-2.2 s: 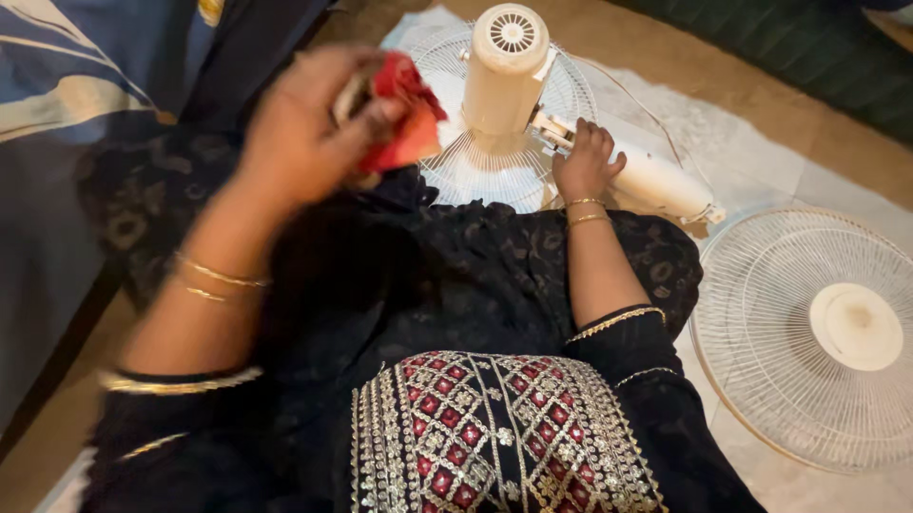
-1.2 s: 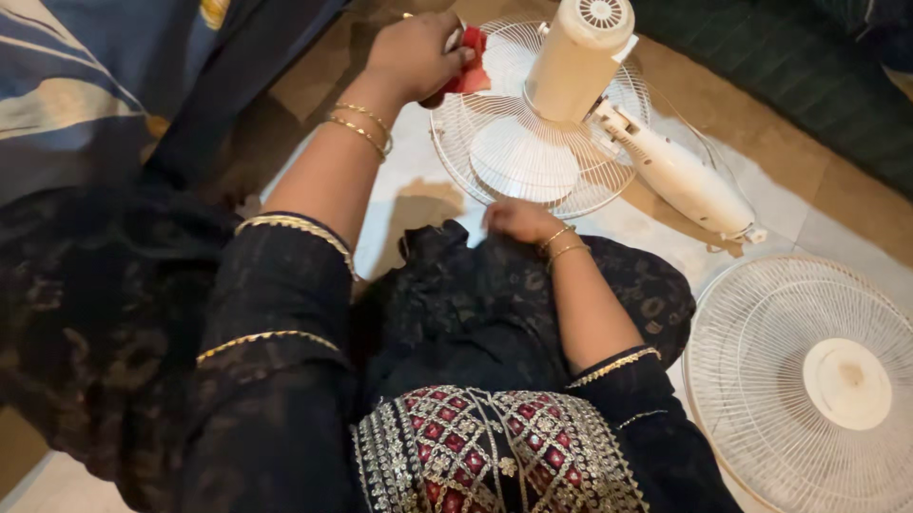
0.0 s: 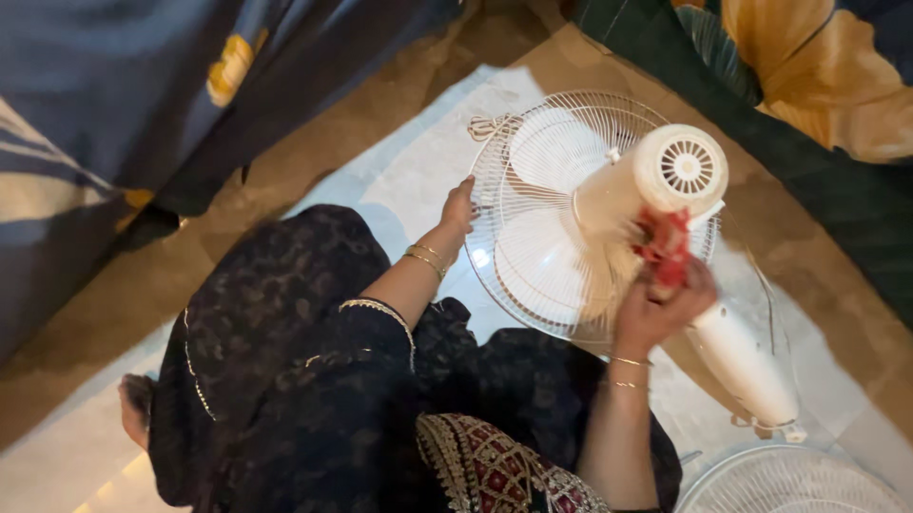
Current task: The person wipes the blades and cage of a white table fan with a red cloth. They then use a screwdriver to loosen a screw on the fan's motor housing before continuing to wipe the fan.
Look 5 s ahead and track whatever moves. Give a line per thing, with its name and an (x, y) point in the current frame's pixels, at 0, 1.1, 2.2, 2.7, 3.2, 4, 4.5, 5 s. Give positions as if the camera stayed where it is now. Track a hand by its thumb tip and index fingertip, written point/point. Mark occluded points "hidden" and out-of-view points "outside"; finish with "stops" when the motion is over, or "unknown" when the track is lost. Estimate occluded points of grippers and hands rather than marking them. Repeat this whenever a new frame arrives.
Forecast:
red patterned cloth: (665, 247) (696, 287) (676, 295) (680, 304) (662, 243) (558, 231) (521, 309) (591, 313)
white table fan: (613, 214) (611, 243) (601, 243) (607, 244) (599, 207) (602, 205) (602, 205) (590, 206)
bundled power cord: (489, 128) (489, 128) (524, 97) outside (528, 57) stops
left hand: (473, 179)/(473, 191) (465, 255)/(465, 280) (528, 122)/(514, 127) (562, 62)/(543, 47) (492, 241)/(480, 186) (492, 260)/(494, 200) (495, 260)/(493, 203) (508, 311)/(504, 273)
right hand: (650, 264)/(682, 261) (648, 284)/(697, 283) (642, 288)/(681, 274) (645, 288)/(685, 281) (630, 250)/(671, 240) (571, 256)/(571, 235) (528, 331)/(535, 309) (573, 329)/(587, 319)

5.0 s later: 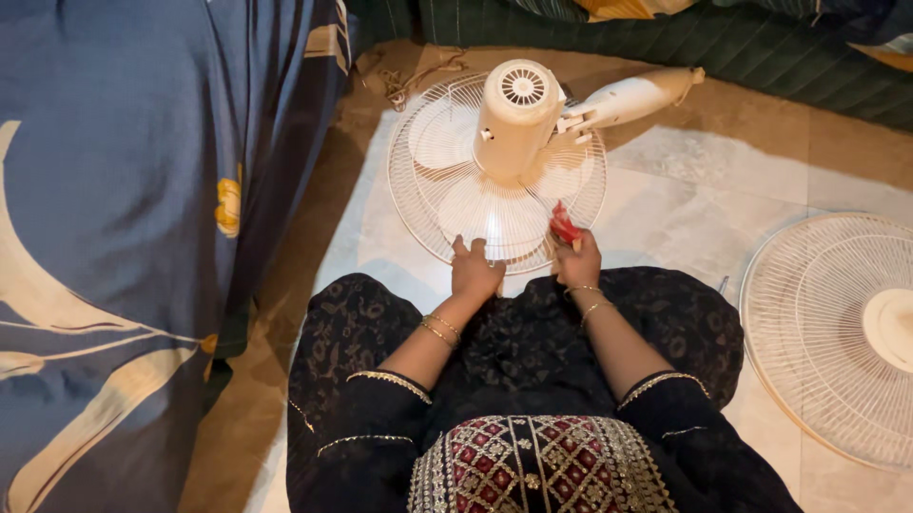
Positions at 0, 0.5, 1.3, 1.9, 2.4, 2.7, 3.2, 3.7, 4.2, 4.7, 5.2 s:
red patterned cloth: (565, 227) (536, 191) (493, 250) (489, 196) (476, 204) (457, 230) (450, 274) (487, 256) (519, 222) (496, 239) (508, 229)
white table fan: (509, 151) (515, 152) (510, 159) (515, 156) (526, 160) (519, 161) (523, 162) (518, 152) (505, 148) stops
left hand: (502, 263)/(481, 239) (521, 262)/(508, 254) (459, 226)/(417, 189) (442, 200)/(414, 186) (407, 192)/(404, 200) (404, 194)/(411, 200) (410, 197)/(417, 201) (416, 200)/(412, 206) (501, 232)/(497, 225) (464, 214)/(476, 215) (474, 222)/(473, 216)
right hand: (560, 247)/(566, 233) (551, 215)/(540, 191) (494, 269)/(486, 243) (509, 216)/(497, 190) (474, 234)/(471, 201) (468, 251)/(453, 226) (465, 290)/(447, 273) (496, 259)/(487, 251) (546, 210)/(519, 199) (514, 228)/(509, 212) (545, 211)/(545, 200)

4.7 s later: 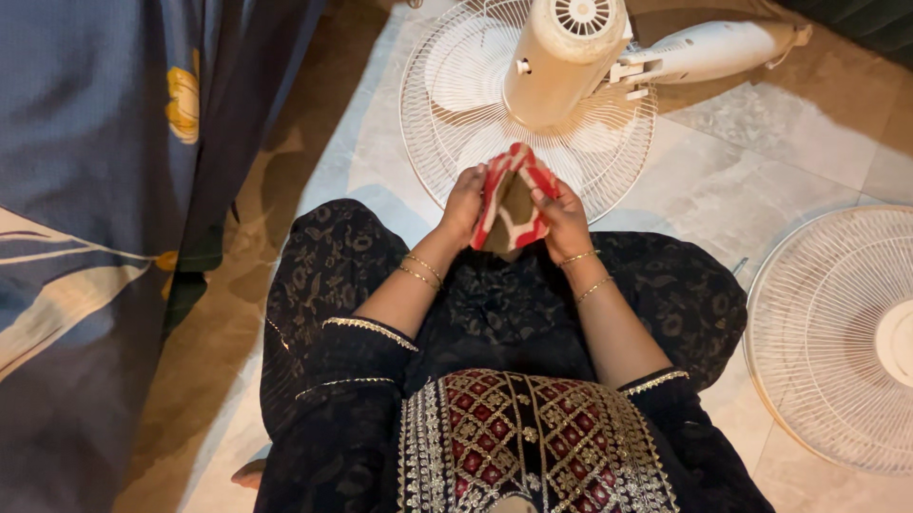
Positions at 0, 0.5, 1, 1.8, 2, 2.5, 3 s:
red patterned cloth: (512, 200) (528, 190) (509, 172) (503, 184) (512, 183) (510, 180) (510, 188)
left hand: (480, 164)/(494, 167) (491, 175)/(490, 168) (493, 167)/(499, 161) (493, 168)/(491, 151) (506, 181)/(492, 156) (505, 187)/(479, 132) (515, 200)/(487, 135)
right hand: (536, 191)/(533, 171) (575, 176)/(577, 162) (492, 217)/(501, 187) (519, 196)/(531, 156) (524, 189)/(555, 141) (511, 210)/(522, 161) (521, 206)/(525, 190)

